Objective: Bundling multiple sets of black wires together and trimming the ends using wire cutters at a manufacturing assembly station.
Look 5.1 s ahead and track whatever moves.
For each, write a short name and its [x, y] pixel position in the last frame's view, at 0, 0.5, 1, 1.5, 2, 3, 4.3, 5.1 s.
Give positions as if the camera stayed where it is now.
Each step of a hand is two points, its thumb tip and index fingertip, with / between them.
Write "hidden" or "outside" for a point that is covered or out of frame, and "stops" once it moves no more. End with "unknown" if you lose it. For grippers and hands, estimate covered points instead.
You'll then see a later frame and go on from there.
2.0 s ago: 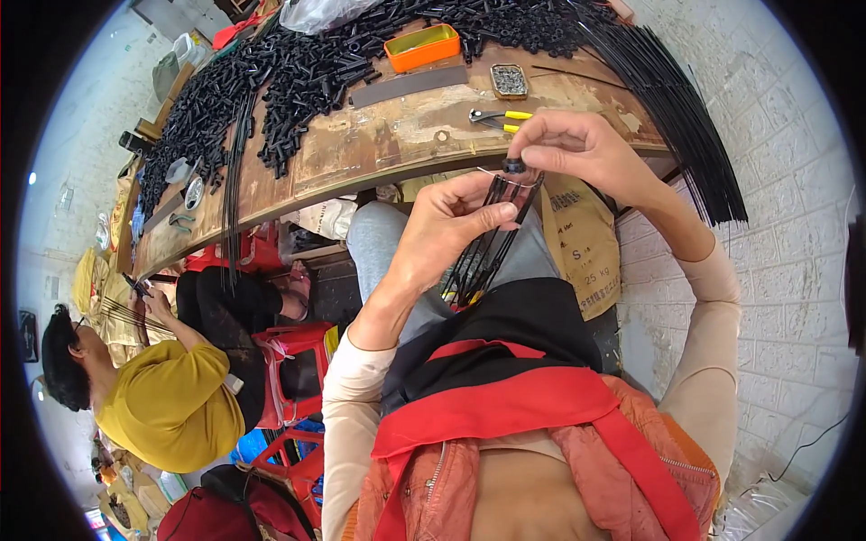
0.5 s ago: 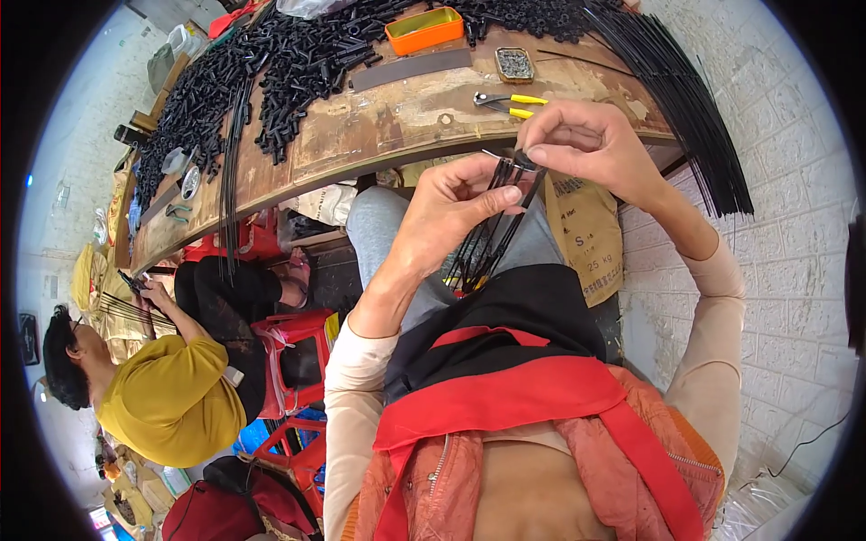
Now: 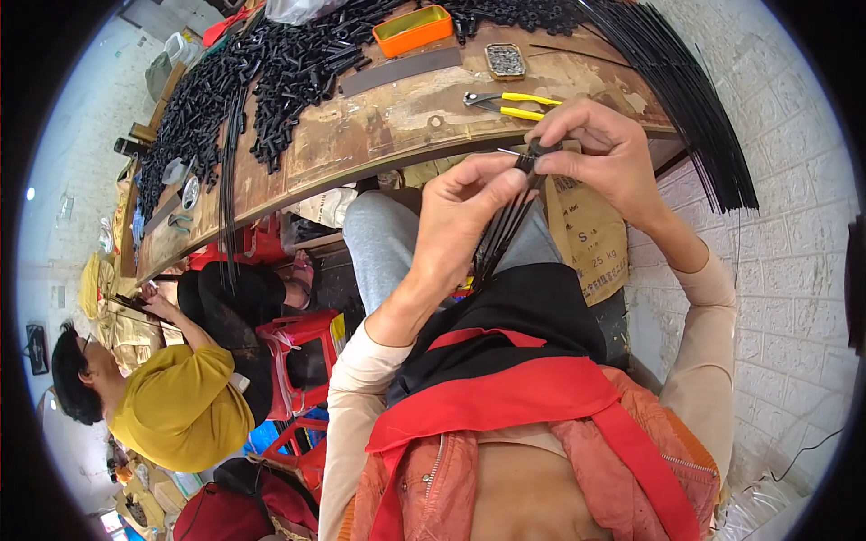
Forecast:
black wire rib bundle with plastic hub: [507, 216] [561, 218] [484, 203] [422, 215] [399, 226] [395, 182] [414, 271] [420, 265]
yellow-handled wire cutters: [511, 104] [511, 104] [511, 104] [511, 104] [511, 104] [504, 106] [485, 259] [505, 280]
left hand: [521, 181]/[522, 164] [567, 184]/[574, 181] [502, 172]/[465, 154] [406, 168]/[386, 133] [366, 168]/[363, 141] [392, 155]/[383, 137] [443, 270]/[447, 234] [435, 263]/[453, 219]
right hand: [542, 168]/[546, 143] [591, 190]/[589, 160] [511, 157]/[508, 137] [431, 220]/[429, 215] [401, 226]/[410, 223] [518, 124]/[523, 100] [499, 268]/[471, 233] [524, 312]/[508, 285]

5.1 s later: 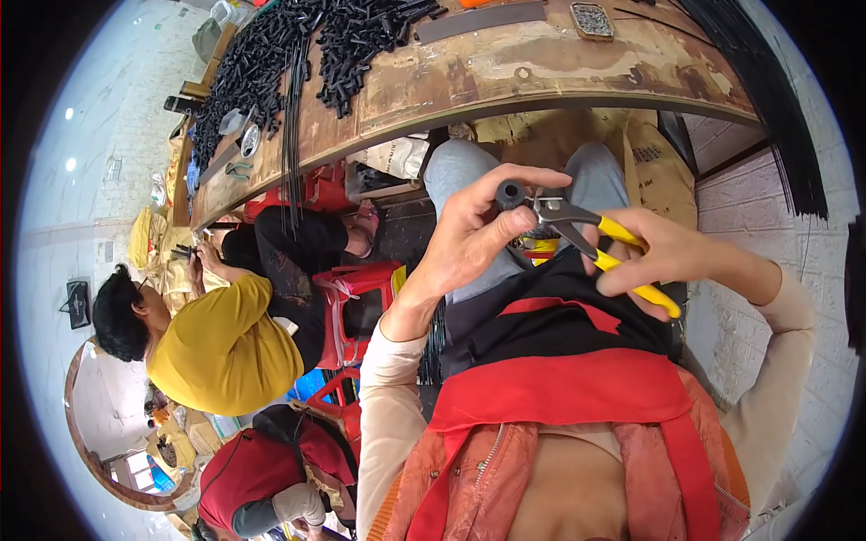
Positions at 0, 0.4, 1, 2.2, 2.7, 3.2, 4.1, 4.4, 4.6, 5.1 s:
black wire rib bundle with plastic hub: [516, 216] [500, 210] [489, 213] [496, 208] [498, 151] [515, 146] [510, 191] stops
yellow-handled wire cutters: [601, 243] [585, 232] [550, 200] [547, 189] [585, 14] outside [581, 63] [586, 84] [597, 92] [559, 94]
left hand: [537, 214]/[550, 171] [518, 203]/[539, 165] [503, 204]/[515, 164] [510, 199]/[507, 187] [494, 133]/[516, 119] [512, 132]/[535, 122] [504, 158]/[529, 117] [501, 163]/[515, 112] [499, 156]/[517, 107] [487, 152]/[525, 117]
right hand: [614, 281]/[598, 250] [609, 271]/[589, 241] [564, 236]/[567, 223] [580, 232]/[598, 240] [613, 34]/[600, 20] [595, 16]/[599, 16] [565, 135]/[567, 127] [557, 146]/[553, 128] [552, 154]/[552, 139] [532, 151]/[526, 152]

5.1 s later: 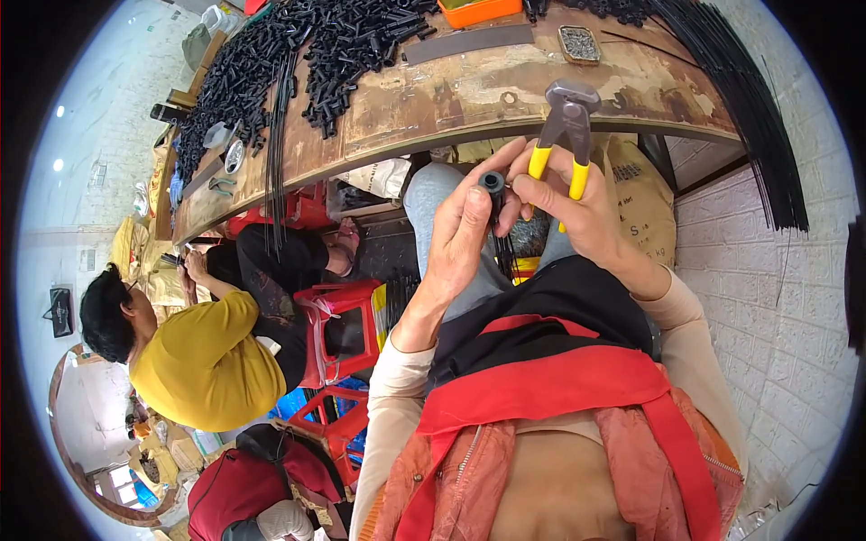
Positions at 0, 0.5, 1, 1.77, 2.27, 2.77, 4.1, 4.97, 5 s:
black wire rib bundle with plastic hub: [499, 225] [488, 227] [485, 221] [488, 261] [505, 245] hidden hidden hidden hidden
yellow-handled wire cutters: [562, 150] [554, 150] [555, 221] [575, 276] [588, 243] [644, 78] [669, 100] stops
bundle of black wire ribs: hidden hidden hidden hidden hidden hidden outside [423, 68] [424, 69]
left hand: [478, 185]/[515, 147] [467, 189]/[502, 146] [470, 187]/[511, 189] [463, 234]/[512, 235] [500, 221]/[540, 207] unknown
right hand: [521, 183]/[515, 183] [508, 193]/[511, 172] [565, 241]/[557, 233] [577, 276]/[587, 308] [598, 260]/[587, 232] [644, 95]/[655, 92] unknown

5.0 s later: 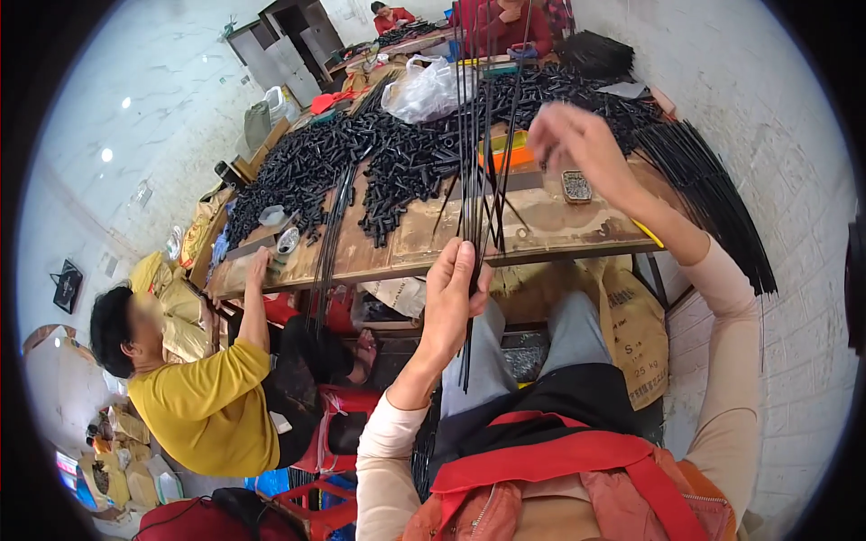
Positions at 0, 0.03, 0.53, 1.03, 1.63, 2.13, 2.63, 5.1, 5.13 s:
bundle of black wire ribs: [474, 203] [474, 204] [487, 226] [557, 212] [544, 217] [545, 229] [497, 228] [490, 183] [488, 181]
single black wire rib: hidden hidden hidden hidden [755, 174] [575, 196] hidden hidden hidden
left hand: [465, 242]/[488, 249] [468, 244]/[491, 250] [488, 266]/[506, 256] [559, 260]/[568, 249] [546, 261]/[556, 247] [552, 232]/[563, 225] [503, 238]/[520, 232] [503, 219]/[504, 188] [502, 219]/[504, 188]
right hand: [544, 124]/[535, 145] [554, 106]/[541, 122] [546, 193]/[532, 194] [739, 198]/[747, 200] [724, 128]/[731, 137] [567, 73]/[567, 91] [495, 142]/[472, 146] [513, 149]/[513, 146] [514, 150]/[514, 148]

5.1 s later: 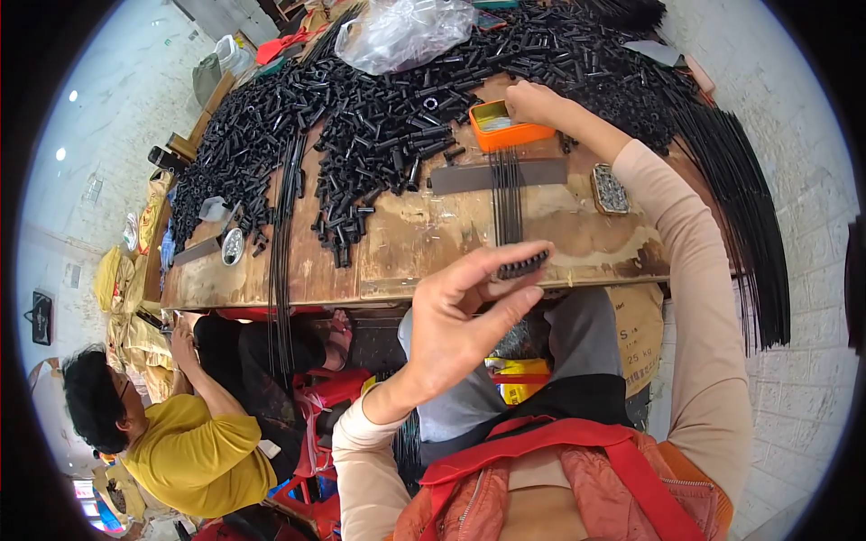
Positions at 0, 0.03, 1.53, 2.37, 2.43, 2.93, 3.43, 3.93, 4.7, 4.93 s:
bundle of black wire ribs: [510, 227] [507, 223] [496, 285] [505, 273] [506, 274] [505, 231] stops
thin silver binding wire: hidden hidden [517, 226] [543, 221] [538, 221] [486, 232] [506, 304] [502, 301] stops
left hand: [528, 292]/[534, 241] [527, 293]/[534, 243] [496, 243]/[502, 217] [512, 247]/[516, 215] [517, 250]/[522, 218] [518, 293]/[525, 232] [523, 298]/[538, 240] [503, 299]/[537, 236] stops
right hand: [514, 111]/[514, 107] [515, 113]/[514, 109] [570, 237]/[537, 218] [608, 242]/[578, 218] [600, 241]/[568, 220] [548, 130]/[544, 124] [521, 108]/[519, 107] [551, 161]/[530, 148] stops

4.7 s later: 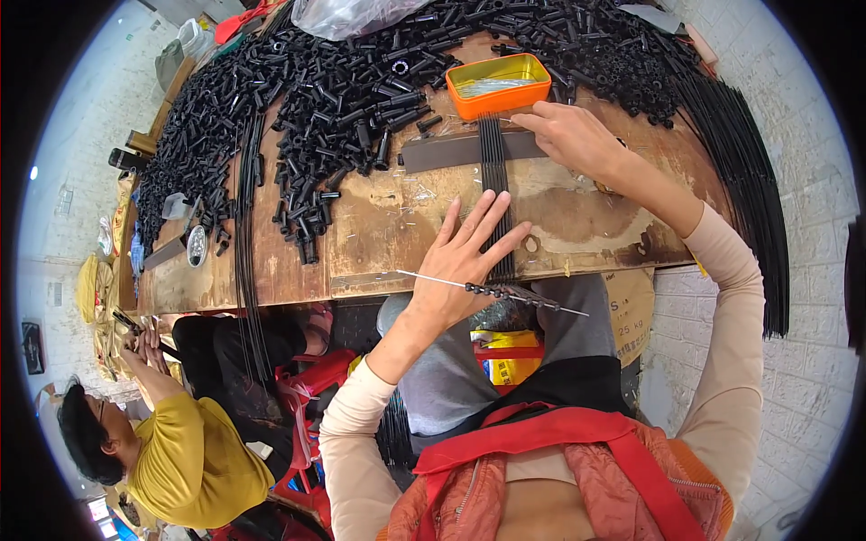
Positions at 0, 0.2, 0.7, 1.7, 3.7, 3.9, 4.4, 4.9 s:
bundle of black wire ribs: [498, 219] [496, 220] [495, 220] [492, 217] [501, 291] stops
thin silver binding wire: [492, 292] [492, 292] [478, 290] [488, 265] [491, 460] stops
thin silver binding wire: [503, 120] [500, 122] [497, 121] hidden [505, 125] [502, 121] [489, 131] [481, 132]
left hand: [487, 290]/[531, 225] [489, 291]/[530, 224] [497, 291]/[529, 225] [510, 289]/[533, 222] [478, 281]/[530, 244] [478, 282]/[528, 244] [493, 283]/[529, 244] [482, 282]/[529, 244]
right hand: [542, 135]/[520, 120] [541, 136]/[518, 121] [536, 135]/[513, 119] [520, 118]/[514, 108] [525, 120]/[526, 114] [519, 112]/[526, 105] [524, 131]/[506, 122] [521, 133]/[501, 125]

